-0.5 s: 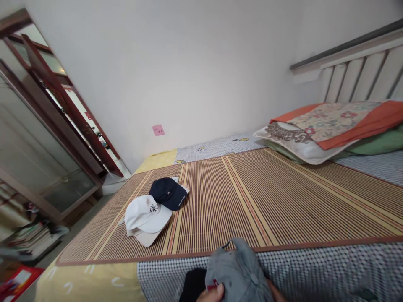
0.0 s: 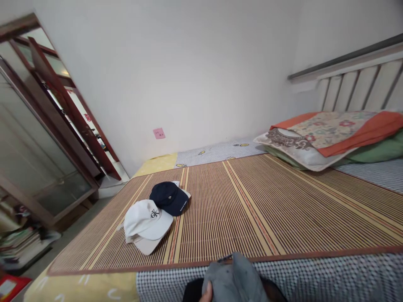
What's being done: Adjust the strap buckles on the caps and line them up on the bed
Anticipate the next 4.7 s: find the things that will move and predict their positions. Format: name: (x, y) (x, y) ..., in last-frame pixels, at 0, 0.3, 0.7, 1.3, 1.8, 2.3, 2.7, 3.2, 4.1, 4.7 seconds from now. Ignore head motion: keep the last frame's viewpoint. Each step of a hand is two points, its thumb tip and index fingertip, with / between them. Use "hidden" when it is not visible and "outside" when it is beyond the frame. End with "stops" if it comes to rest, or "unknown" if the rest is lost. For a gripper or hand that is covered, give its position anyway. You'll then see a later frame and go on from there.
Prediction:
gray baseball cap with Always embroidery: hidden hidden (221, 205) (216, 208) (211, 209) stops

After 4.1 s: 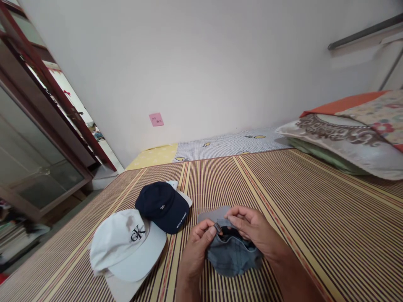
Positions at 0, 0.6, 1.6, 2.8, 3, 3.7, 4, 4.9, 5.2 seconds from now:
gray baseball cap with Always embroidery: (230, 247) (230, 249) (230, 252) stops
left hand: (216, 226)/(218, 234) (219, 228)/(220, 237) (220, 229)/(221, 240) (221, 233)/(222, 246) (217, 229)/(219, 241) (229, 238)/(230, 247) (232, 245)/(228, 251) (226, 232)/(224, 226) (230, 234)/(231, 229)
right hand: (226, 216)/(227, 220) (223, 221)/(228, 230) (225, 217)/(222, 224) (223, 229)/(225, 233) (228, 219)/(224, 223) (225, 237)/(226, 242) (225, 225)/(221, 229) (226, 221)/(218, 218) (223, 228)/(215, 226)

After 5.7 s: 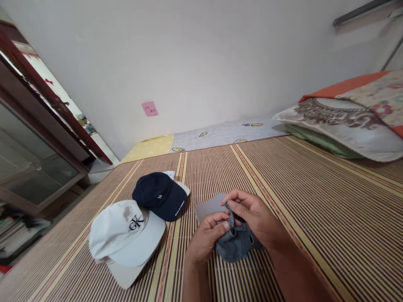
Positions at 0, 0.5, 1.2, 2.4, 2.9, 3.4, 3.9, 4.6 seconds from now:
left hand: (231, 222)/(235, 222) (225, 214)/(223, 223) (229, 215)/(225, 218) (229, 210)/(234, 218) (222, 207)/(223, 223) (222, 209)/(223, 220) (226, 217)/(229, 212) (220, 209)/(215, 209)
right hand: (226, 202)/(225, 207) (229, 209)/(225, 211) (231, 207)/(226, 210) (230, 211)/(225, 214) (233, 208)/(229, 210) (231, 213)/(228, 217) (231, 211)/(228, 216) (222, 208)/(217, 213)

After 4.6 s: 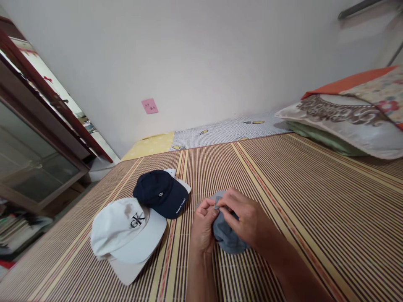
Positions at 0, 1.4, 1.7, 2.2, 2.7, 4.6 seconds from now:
gray baseball cap with Always embroidery: (229, 232) (236, 227) (236, 226) (240, 232) (239, 231) (235, 236)
left hand: (222, 207)/(216, 207) (228, 227)/(229, 221) (222, 221)/(223, 222) (215, 220)/(218, 224) (216, 225)/(217, 227) (186, 214)/(189, 209)
right hand: (223, 206)/(218, 211) (244, 198)/(245, 199) (244, 195)/(243, 196) (246, 195)/(243, 197) (248, 191)/(245, 193) (257, 201)/(261, 210)

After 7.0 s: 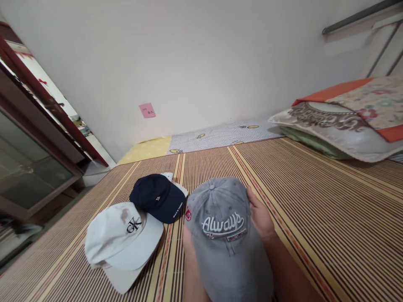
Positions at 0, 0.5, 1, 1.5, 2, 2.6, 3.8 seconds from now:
gray baseball cap with Always embroidery: (227, 237) (233, 232) (228, 233) (231, 233) (232, 236) (201, 230) (205, 206)
right hand: (242, 185)/(223, 182) (250, 183)/(235, 176) (250, 184)/(230, 180) (251, 183)/(233, 178) (250, 184)/(231, 181) (229, 213)/(216, 209) (232, 195)/(228, 194)

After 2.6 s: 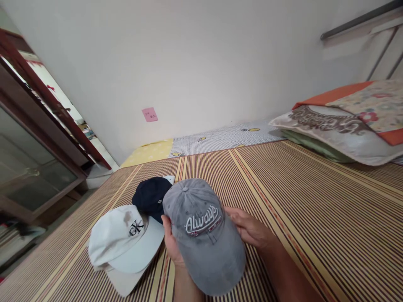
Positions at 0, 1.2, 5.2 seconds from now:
gray baseball cap with Always embroidery: (203, 233) (206, 209) (271, 163)
left hand: (168, 216)/(175, 201) (175, 213)/(176, 203) (217, 211)/(221, 208)
right hand: (230, 216)/(217, 213) (233, 199)/(229, 198) (298, 170)/(294, 170)

